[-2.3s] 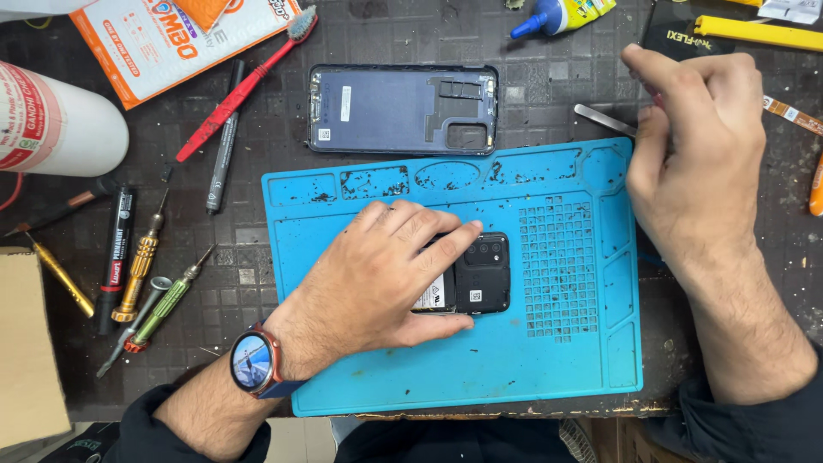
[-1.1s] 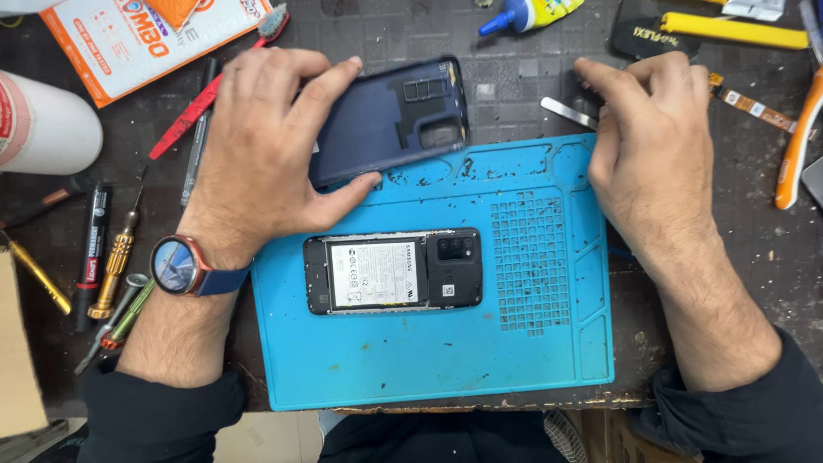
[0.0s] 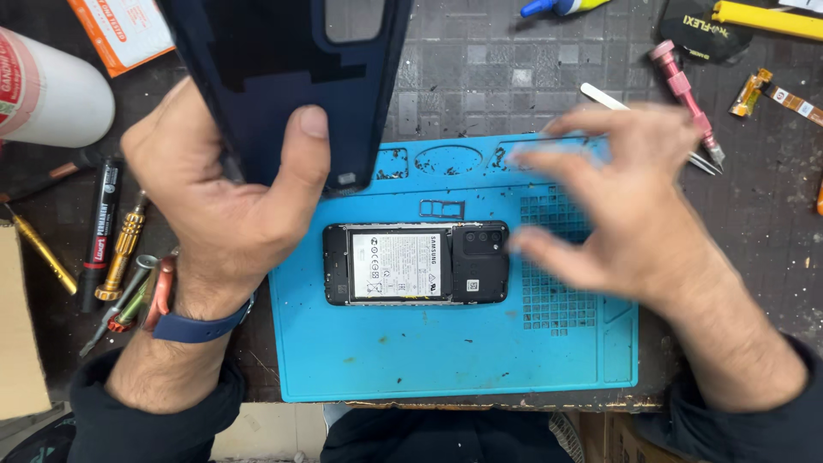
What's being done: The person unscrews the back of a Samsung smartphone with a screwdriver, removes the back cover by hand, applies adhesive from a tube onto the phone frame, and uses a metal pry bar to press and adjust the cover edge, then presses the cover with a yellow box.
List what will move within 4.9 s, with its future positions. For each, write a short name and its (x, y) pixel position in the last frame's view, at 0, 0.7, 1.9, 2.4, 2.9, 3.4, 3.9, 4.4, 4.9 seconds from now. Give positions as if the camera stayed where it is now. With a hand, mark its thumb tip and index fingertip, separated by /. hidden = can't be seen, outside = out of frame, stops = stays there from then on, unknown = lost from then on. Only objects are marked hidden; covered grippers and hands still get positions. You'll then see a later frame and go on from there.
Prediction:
dark blue phone back cover: (293, 64) (218, 89) (458, 244) (475, 273) (470, 269) (471, 305) (463, 202) (440, 160) (444, 257)
Samsung smartphone body: (415, 264) (423, 277) (513, 269) (478, 274) (471, 271) (471, 304) (463, 202) (440, 160) (444, 252)
left hand: (316, 113)/(293, 88) (208, 86)/(251, 39) (464, 280)/(452, 184) (472, 257)/(482, 207) (475, 269)/(452, 240) (466, 229)/(431, 262) (378, 154)/(395, 182) (321, 152)/(351, 174) (424, 273)/(422, 240)
right hand: (527, 235)/(533, 159) (483, 313)/(482, 235) (568, 214)/(536, 180) (579, 194)/(515, 188) (554, 219)/(535, 214) (535, 241)/(533, 247) (514, 291)/(479, 228) (533, 250)/(522, 207) (524, 269)/(506, 240)

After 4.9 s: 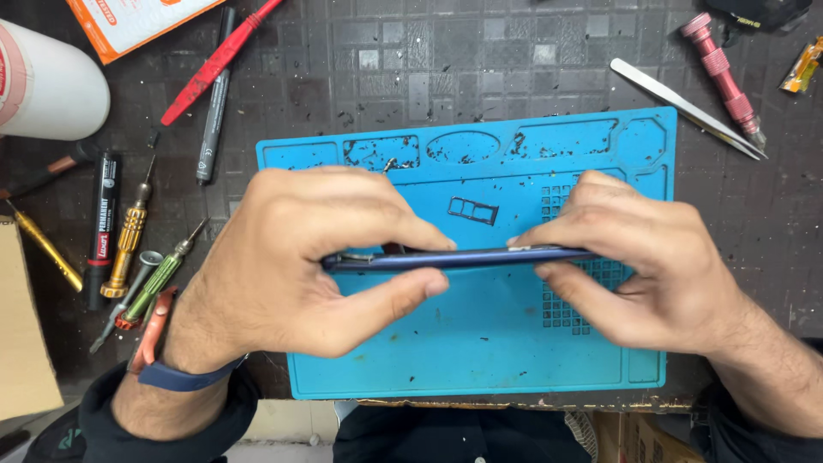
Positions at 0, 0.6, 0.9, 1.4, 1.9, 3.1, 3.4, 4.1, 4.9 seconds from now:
dark blue phone back cover: (463, 258) (506, 236) (509, 272) (571, 341) (543, 244) (507, 227) (512, 245) (482, 242) (495, 169)
Samsung smartphone body: (463, 255) (506, 231) (513, 261) (557, 317) (543, 244) (507, 224) (512, 242) (482, 240) (486, 221)
left hand: (441, 280)/(439, 243) (457, 264)/(445, 239) (479, 282)/(477, 256) (565, 342)/(555, 319) (530, 248)/(502, 202) (489, 253)/(497, 209) (489, 261)/(489, 240) (436, 268)/(439, 225) (421, 207)/(417, 155)
right hand: (550, 270)/(531, 239) (585, 234)/(593, 197) (589, 275)/(599, 237) (572, 353)/(587, 299) (593, 268)/(605, 243) (532, 229)/(544, 215) (513, 242)/(530, 236) (513, 234)/(539, 236) (573, 219)/(592, 180)

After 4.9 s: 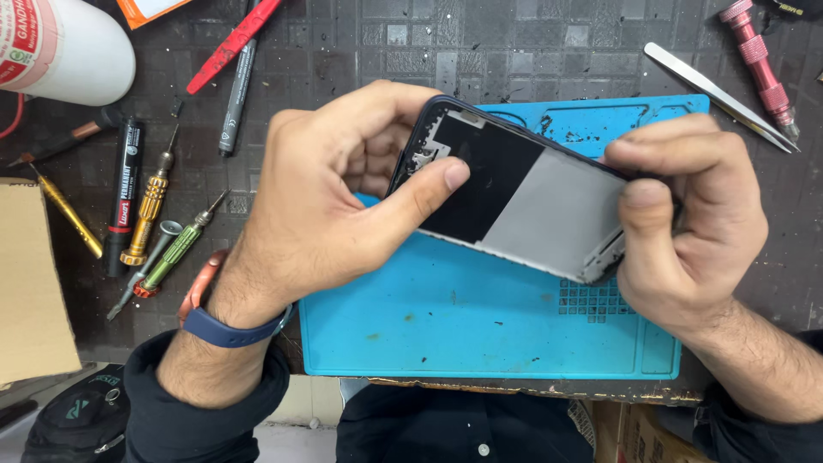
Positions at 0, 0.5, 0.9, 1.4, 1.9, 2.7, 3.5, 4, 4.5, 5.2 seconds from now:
dark blue phone back cover: (534, 139) (510, 240) (547, 239) (540, 239) (540, 339) (551, 195) (544, 185) (549, 194) (572, 172) (574, 164)
Samsung smartphone body: (521, 193) (517, 185) (521, 198) (531, 216) (540, 339) (552, 188) (544, 175) (550, 182) (573, 164) (575, 160)
left hand: (459, 173)/(457, 121) (438, 128)/(437, 115) (522, 258)/(527, 215) (518, 248)/(499, 217) (518, 344)/(524, 314) (515, 222)/(533, 175) (503, 199)/(519, 151) (483, 199)/(502, 178) (489, 190)/(491, 160) (483, 181)/(475, 127)
right hand: (610, 194)/(630, 157) (544, 240)/(576, 224) (567, 235)/(591, 217) (569, 237)/(590, 211) (540, 362)/(555, 368) (571, 205)/(594, 186) (579, 186)/(611, 195) (575, 196)/(604, 198) (618, 174)/(647, 158) (641, 164)/(695, 143)

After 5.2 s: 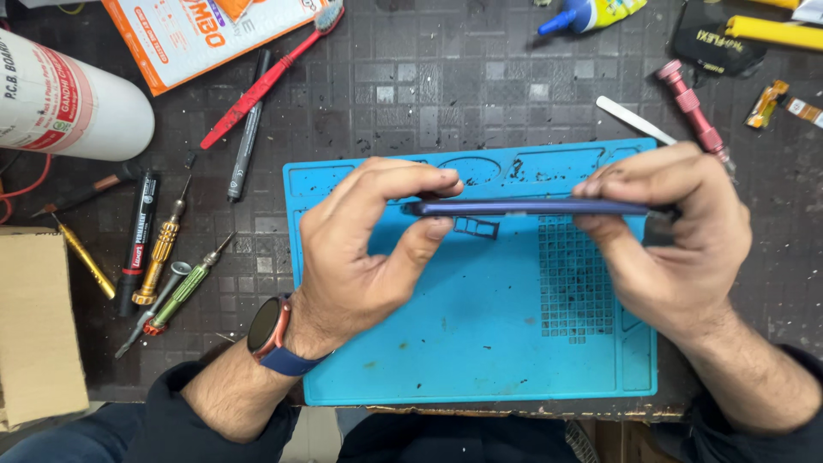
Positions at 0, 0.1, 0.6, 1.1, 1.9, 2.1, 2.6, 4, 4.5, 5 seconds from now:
dark blue phone back cover: (530, 207) (537, 230) (536, 245) (525, 170) (414, 217) (435, 215) (440, 208) (461, 208) (443, 189) (452, 197)
Samsung smartphone body: (530, 205) (537, 226) (536, 242) (504, 225) (398, 226) (415, 227) (413, 214) (405, 216) (397, 203) (406, 210)
small SIM card tray: (476, 228) (476, 228) (476, 228) (484, 235) (496, 247) (524, 246) (508, 285) (501, 259) (508, 246) (511, 250)
left hand: (456, 224)/(446, 183) (455, 237)/(459, 185) (435, 272)/(462, 221) (350, 170)/(394, 179) (364, 172)/(399, 183) (409, 187)/(405, 165) (415, 181)/(398, 149) (443, 218)/(384, 178) (416, 197)/(387, 177) (431, 208)/(394, 178)
right hand: (587, 204)/(625, 187) (582, 219)/(622, 201) (580, 246)/(616, 222) (678, 270)/(630, 194) (517, 257)/(523, 239) (536, 253)/(539, 231) (519, 288)/(520, 275) (507, 275)/(523, 254) (525, 259)/(535, 241) (516, 266)/(541, 263)

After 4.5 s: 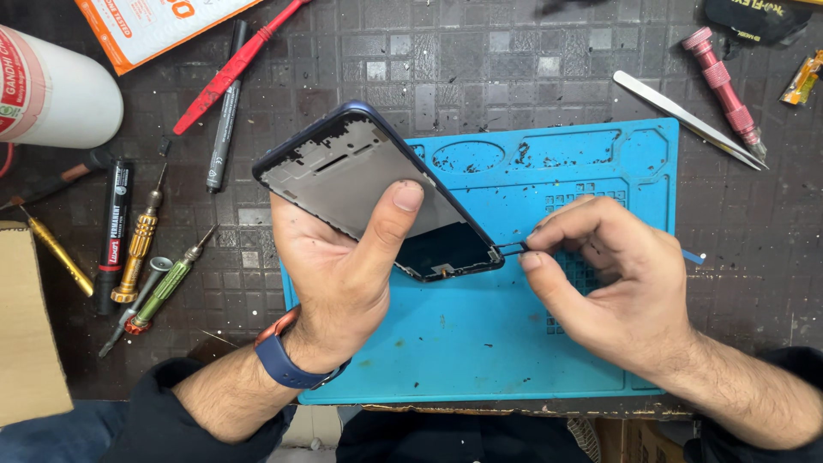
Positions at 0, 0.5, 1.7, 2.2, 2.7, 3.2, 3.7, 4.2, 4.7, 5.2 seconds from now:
dark blue phone back cover: (437, 183) (448, 191) (438, 179) (439, 186) (448, 221) (662, 231) (630, 340) (617, 299) (532, 172) (507, 158)
Samsung smartphone body: (383, 199) (395, 208) (388, 199) (394, 203) (445, 227) (660, 248) (632, 342) (617, 301) (532, 214) (507, 208)
left hand: (406, 193)/(371, 169) (423, 205)/(381, 170) (398, 188)/(364, 159) (379, 197)/(356, 162) (402, 228)/(360, 196) (156, 201)/(262, 208) (61, 137)/(162, 163) (416, 258)/(412, 222) (476, 242)/(454, 204) (452, 200)/(426, 178)
right hand: (531, 258)/(542, 239) (520, 266)/(548, 263) (508, 265)/(513, 247) (509, 278)/(522, 239) (583, 241)/(613, 237) (810, 163)/(756, 169) (730, 244)/(706, 249) (742, 207)/(711, 218) (654, 166)/(645, 139) (725, 139)/(613, 137)

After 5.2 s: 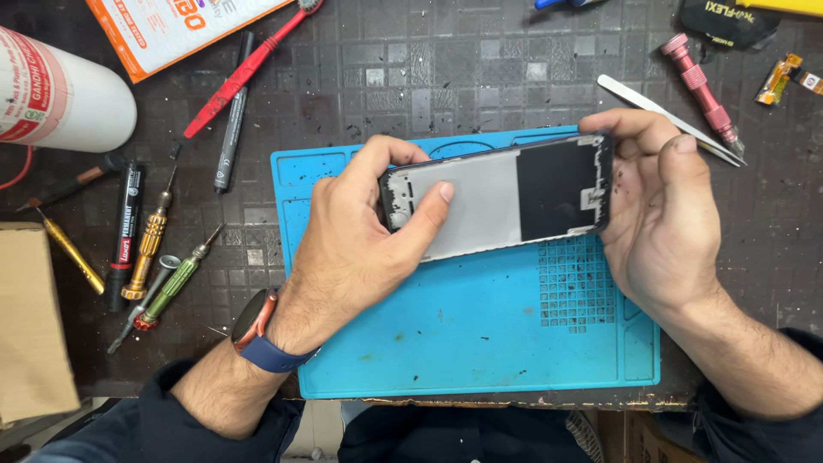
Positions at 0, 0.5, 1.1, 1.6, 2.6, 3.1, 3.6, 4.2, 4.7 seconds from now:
dark blue phone back cover: (495, 152) (466, 186) hidden hidden hidden hidden hidden hidden hidden
Samsung smartphone body: (496, 198) (466, 226) (453, 231) (458, 228) (466, 240) stops
yellow adhesive tube with blue cap: (572, 1) (572, 1) (572, 1) (572, 1) (572, 1) (572, 1) outside (655, 81) (648, 11)
left hand: (444, 190)/(421, 171) (427, 212)/(387, 209) (405, 224)/(372, 195) (457, 266)/(446, 199) (469, 300)/(483, 208) (473, 303)/(489, 207) (472, 301)/(488, 202) (476, 291)/(493, 199) (493, 267)/(502, 198)
right hand: (691, 130)/(593, 132) (614, 154)/(573, 158) (598, 143)/(577, 165) outside/(770, 78) (657, 91)/(672, 99) (675, 68)/(685, 47) (604, 16)/outside (654, 73)/(646, 48) (647, 54)/(634, 13)

